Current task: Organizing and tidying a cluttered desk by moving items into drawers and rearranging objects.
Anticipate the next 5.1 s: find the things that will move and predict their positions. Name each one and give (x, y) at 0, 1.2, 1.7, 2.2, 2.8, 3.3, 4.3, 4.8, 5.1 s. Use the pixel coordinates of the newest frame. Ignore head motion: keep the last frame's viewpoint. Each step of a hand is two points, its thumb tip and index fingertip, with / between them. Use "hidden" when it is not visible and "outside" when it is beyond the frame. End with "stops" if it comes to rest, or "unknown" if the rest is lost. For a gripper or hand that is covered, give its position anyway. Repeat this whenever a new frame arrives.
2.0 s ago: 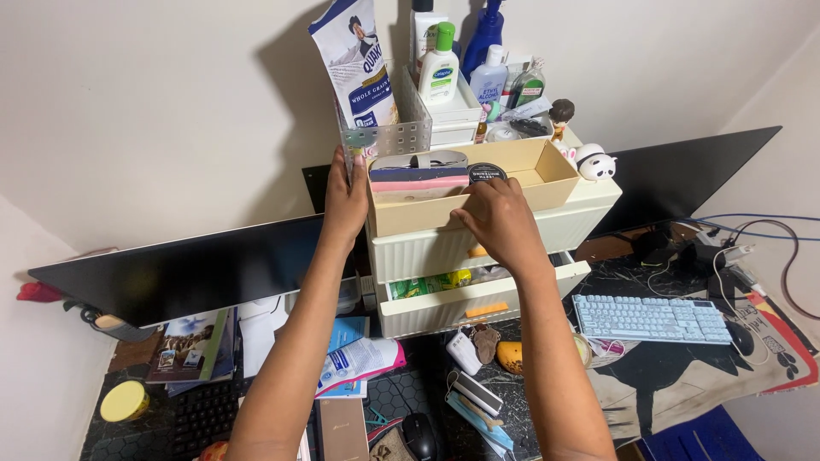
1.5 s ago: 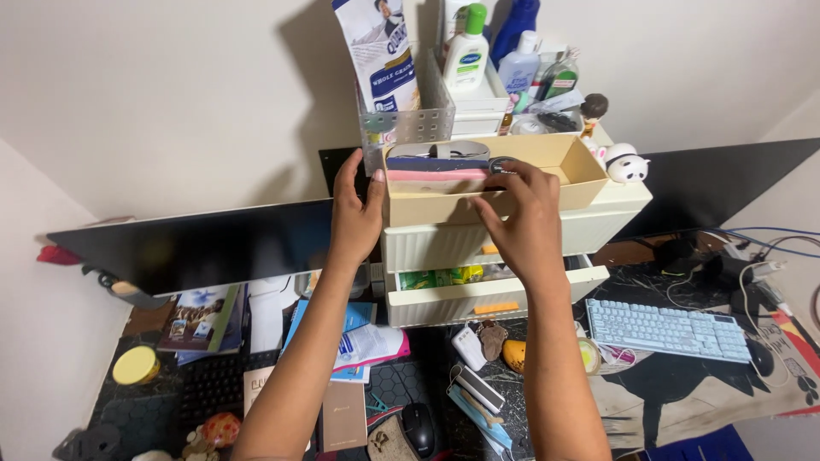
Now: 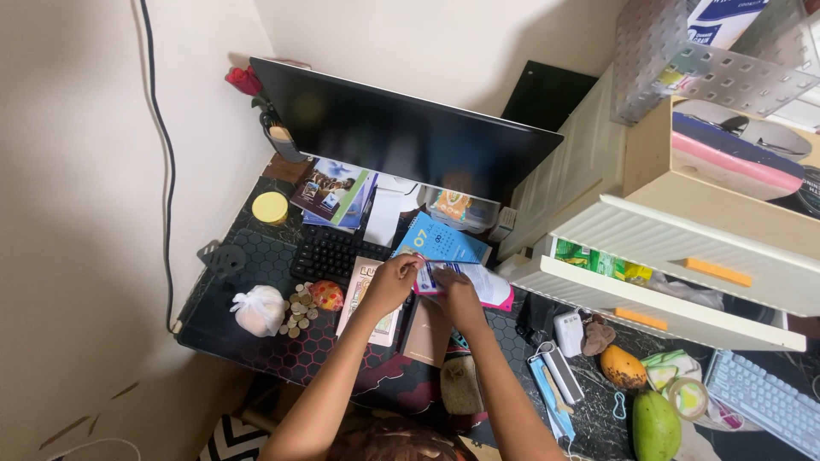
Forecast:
pink and white body wash refill pouches: (464, 283) (487, 275) (442, 269) (313, 236) (219, 157) (225, 153) (244, 149) stops
round yellow jar: (270, 207) (270, 207) (270, 207) (270, 207) (270, 207) (270, 207) (265, 213) (266, 196) (348, 183)
left hand: (416, 266)/(421, 262) (474, 293)/(473, 271) (435, 278)/(434, 264) (299, 244)/(292, 237) (201, 158)/(202, 161) (206, 155)/(212, 163) (239, 226)/(232, 214) (269, 206)/(232, 177) (352, 203)/(323, 155)
right hand: (439, 293)/(434, 271) (522, 248)/(506, 248) (465, 216)/(453, 219) (323, 206)/(321, 209) (235, 126)/(231, 119) (240, 164)/(233, 127) (250, 214)/(258, 198) (255, 204)/(253, 183) (332, 195)/(343, 161)

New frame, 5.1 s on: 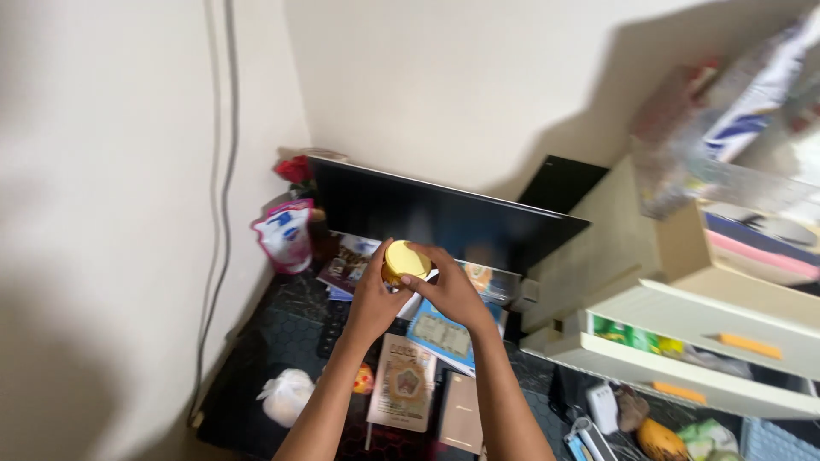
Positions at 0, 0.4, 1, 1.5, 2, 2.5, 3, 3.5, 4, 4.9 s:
round yellow jar: (406, 262) (590, 249) outside (765, 156) (743, 159) (707, 182) (699, 182) (703, 187) hidden hidden
left hand: (417, 284)/(389, 240) (601, 296)/(599, 210) (813, 204)/outside (760, 156)/(780, 144) (738, 156)/(723, 139) (712, 160)/(712, 141) (697, 157)/(689, 143) (751, 154)/(733, 149) (715, 225)/(720, 206) (431, 370)/(429, 356)
right hand: (403, 279)/(409, 246) (608, 284)/(626, 241) outside (775, 175)/(817, 142) (766, 174)/(785, 154) (753, 163)/(750, 171) (760, 157)/(757, 192) (751, 172)/(746, 193) outside (473, 367)/(469, 358)

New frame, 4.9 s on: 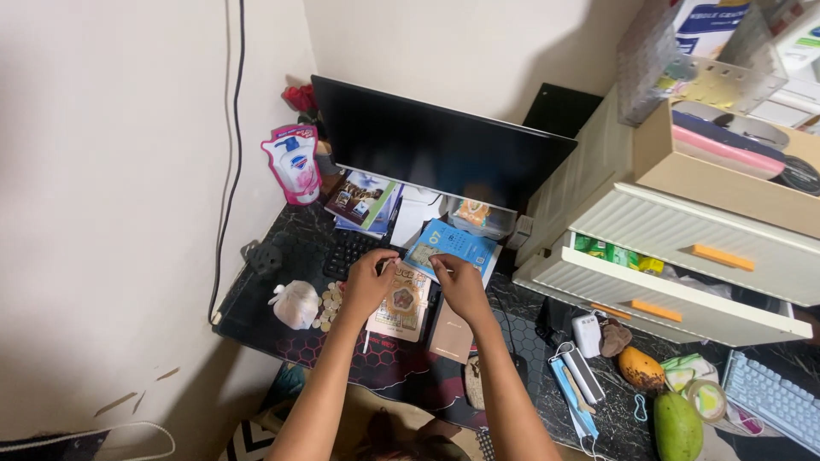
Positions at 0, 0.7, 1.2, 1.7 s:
left hand: (396, 262)/(395, 252) (394, 292)/(390, 287) (404, 288)/(402, 284) (413, 272)/(412, 268)
right hand: (434, 261)/(433, 258) (422, 287)/(424, 289) (451, 276)/(452, 279) (458, 268)/(455, 270)

